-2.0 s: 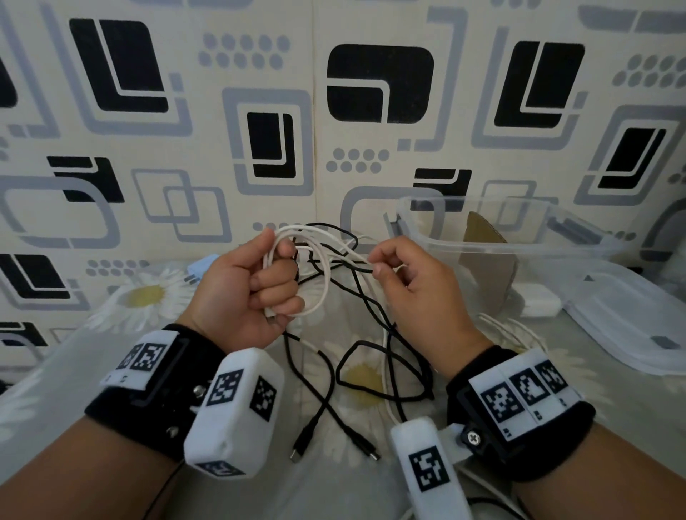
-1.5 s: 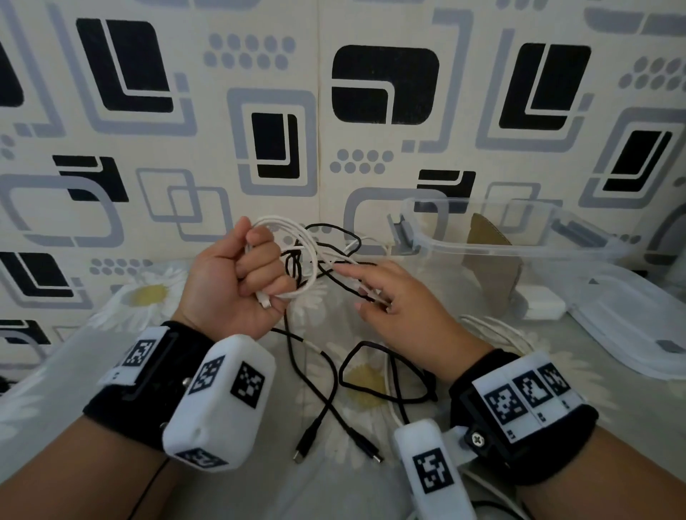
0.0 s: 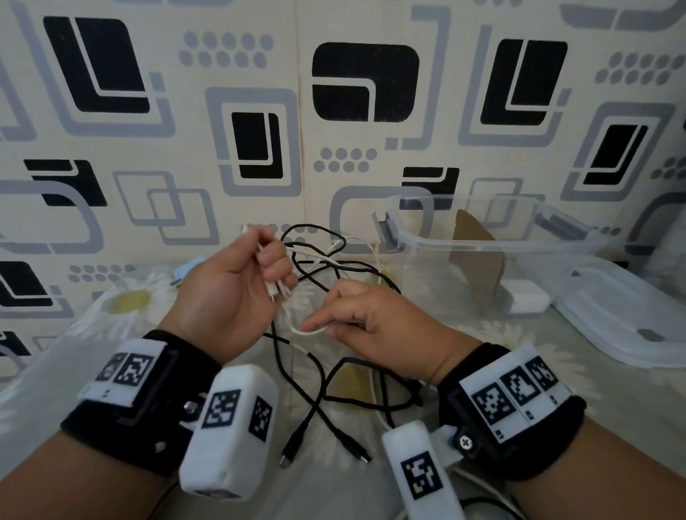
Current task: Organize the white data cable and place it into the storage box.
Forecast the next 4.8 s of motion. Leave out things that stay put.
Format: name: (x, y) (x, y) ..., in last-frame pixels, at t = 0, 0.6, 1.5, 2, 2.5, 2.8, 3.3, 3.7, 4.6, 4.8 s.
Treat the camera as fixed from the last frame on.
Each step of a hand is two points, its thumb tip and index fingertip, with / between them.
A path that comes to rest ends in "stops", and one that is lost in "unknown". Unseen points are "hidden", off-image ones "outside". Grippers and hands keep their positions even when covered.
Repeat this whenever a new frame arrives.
white data cable: (287, 289) (300, 266) (320, 281) (302, 249) (304, 270) (296, 267) (299, 251) (346, 204) (365, 132) (344, 94)
left hand: (259, 228)/(270, 238) (314, 264)/(313, 289) (333, 285)/(323, 308) (291, 231)/(280, 277) (220, 208)/(240, 244) (215, 209)/(236, 242) (194, 202)/(210, 222) (194, 158)/(206, 181) (254, 79)/(282, 128) (237, 91)/(254, 150)
right hand: (321, 327)/(296, 320) (315, 317)/(332, 313) (364, 260)/(357, 258) (341, 302)/(333, 274) (369, 244)/(361, 256) (392, 240)/(364, 234) (456, 177)/(432, 197) (585, 161)/(548, 179) (330, 215)/(346, 186) (384, 184)/(374, 195)

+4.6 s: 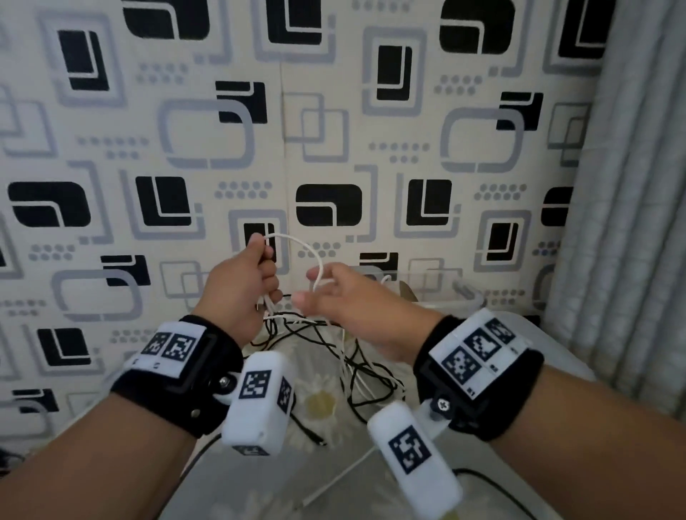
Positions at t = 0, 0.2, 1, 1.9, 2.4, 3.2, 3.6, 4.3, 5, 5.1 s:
white data cable: (311, 255) (300, 242) (291, 286) (286, 316) (266, 317) (273, 338) (292, 330) stops
left hand: (262, 232)/(274, 254) (255, 238)/(261, 264) (266, 267)/(270, 290) (259, 290)/(254, 313) (228, 294)/(229, 310) (268, 306)/(284, 311) (300, 325)/(308, 338) (316, 351)/(311, 345) (302, 331)/(307, 341) (303, 332)/(309, 339)
right hand: (291, 293)/(304, 278) (316, 279)/(311, 284) (335, 280)/(324, 288) (326, 328)/(319, 342) (309, 353)/(312, 347) (303, 351)/(290, 343) (304, 351)/(311, 338) (329, 322)/(323, 320) (315, 346)/(312, 326) (305, 350)/(311, 335)

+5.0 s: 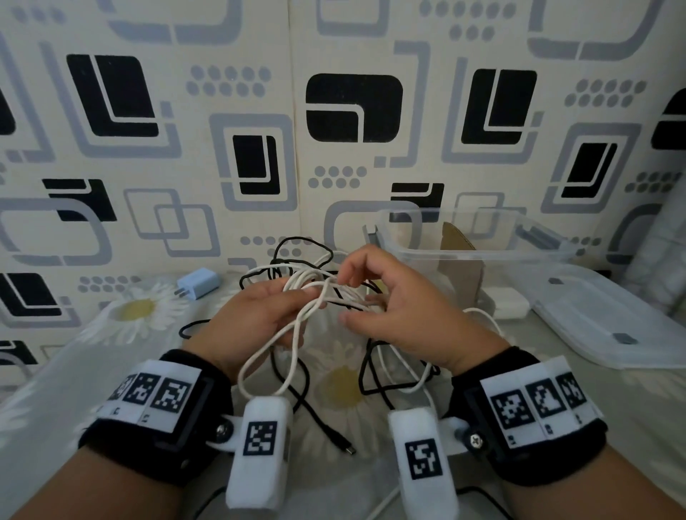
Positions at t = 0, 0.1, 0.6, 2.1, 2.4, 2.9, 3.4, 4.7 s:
white data cable: (311, 289) (311, 289) (324, 271) (309, 263) (306, 258) (349, 247) (386, 246) (310, 168)
left hand: (318, 290)/(326, 305) (320, 292)/(328, 301) (302, 269)/(312, 293) (300, 264)/(315, 286) (292, 256)/(308, 276) (314, 251)/(324, 272) (282, 252)/(279, 282) (235, 137)/(231, 185)
right hand: (338, 313)/(334, 284) (324, 318)/(332, 297) (373, 246)/(366, 264) (311, 321)/(317, 305) (326, 312)/(330, 310) (419, 220)/(412, 240) (524, 220)/(542, 234) (546, 283)/(534, 298)

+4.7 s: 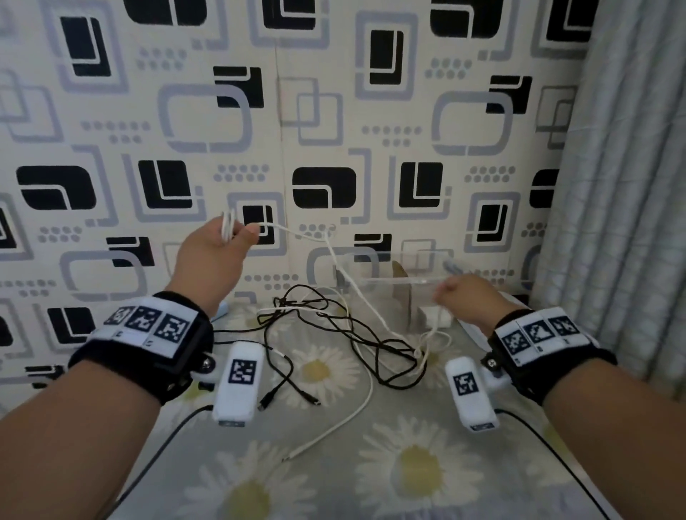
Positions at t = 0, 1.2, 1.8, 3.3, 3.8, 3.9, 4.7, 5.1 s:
white data cable: (289, 232) (328, 296) (300, 259) (292, 270) (320, 313) (322, 314) (311, 292) (286, 261)
left hand: (252, 219)/(249, 241) (312, 273)/(290, 308) (261, 214)/(256, 253) (302, 273)/(303, 283) (337, 308)/(318, 341) (348, 311)/(313, 344) (290, 254)/(279, 291) (258, 217)/(254, 254)
right hand: (437, 294)/(434, 304) (402, 229)/(403, 230) (339, 287)/(346, 305) (326, 333)/(304, 321) (327, 311)/(345, 302) (331, 310)/(354, 298) (358, 324)/(345, 302) (357, 314)/(345, 306)

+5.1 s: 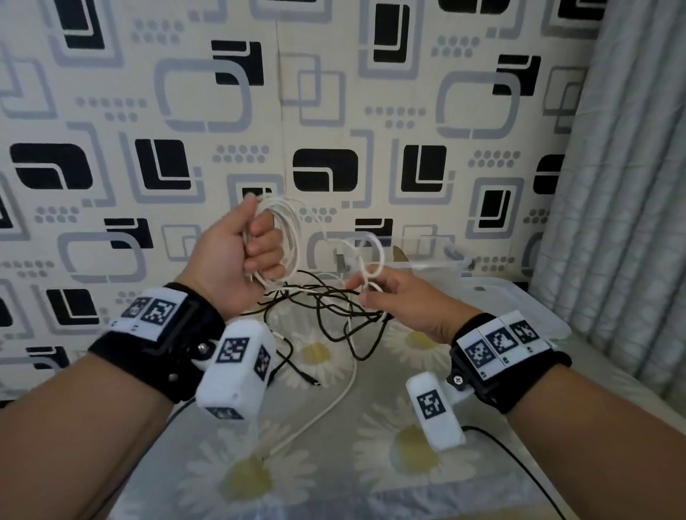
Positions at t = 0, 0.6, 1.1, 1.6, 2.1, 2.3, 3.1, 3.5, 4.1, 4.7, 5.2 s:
white data cable: (287, 241) (212, 236) (240, 248) (218, 240) (252, 230) (240, 217) (238, 258) (262, 276) (316, 286) (318, 300) (307, 260)
left hand: (259, 195)/(255, 232) (163, 202)/(169, 225) (104, 228)/(97, 248) (184, 206)/(185, 236) (211, 189)/(205, 223) (192, 172)/(187, 205) (204, 200)/(215, 218) (266, 223)/(275, 263) (335, 295)/(300, 314) (313, 283)/(319, 302) (285, 224)/(293, 237)
right hand: (358, 296)/(346, 288) (412, 286)/(402, 302) (468, 307)/(460, 309) (385, 260)/(381, 260) (344, 251)/(340, 262) (348, 266)/(345, 287) (293, 352)/(308, 358) (285, 315)/(292, 332) (320, 258)/(325, 269) (341, 266)/(331, 285) (346, 277)/(340, 298)

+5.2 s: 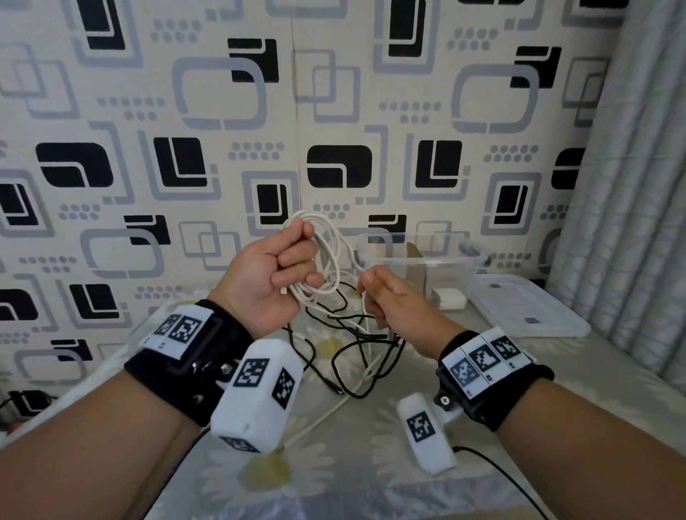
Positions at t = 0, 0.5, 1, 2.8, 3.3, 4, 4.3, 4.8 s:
white data cable: (325, 255) (290, 242) (275, 252) (197, 269) (105, 246) (178, 223) (220, 229) (160, 238)
black cable: (345, 338) (345, 338) (330, 320) (343, 320) (262, 332) stops
left hand: (304, 219)/(312, 231) (260, 203)/(266, 211) (258, 210)/(266, 207) (1, 219)/(10, 222) (25, 208)/(32, 210) (5, 213)/(7, 209) (63, 237)/(67, 227) (125, 195)/(132, 204)
right hand: (362, 272)/(357, 293) (362, 323)/(356, 307) (370, 314)/(371, 295) (483, 321)/(486, 331) (412, 276)/(417, 280) (339, 235)/(329, 249) (387, 223)/(378, 238) (394, 280)/(402, 282)

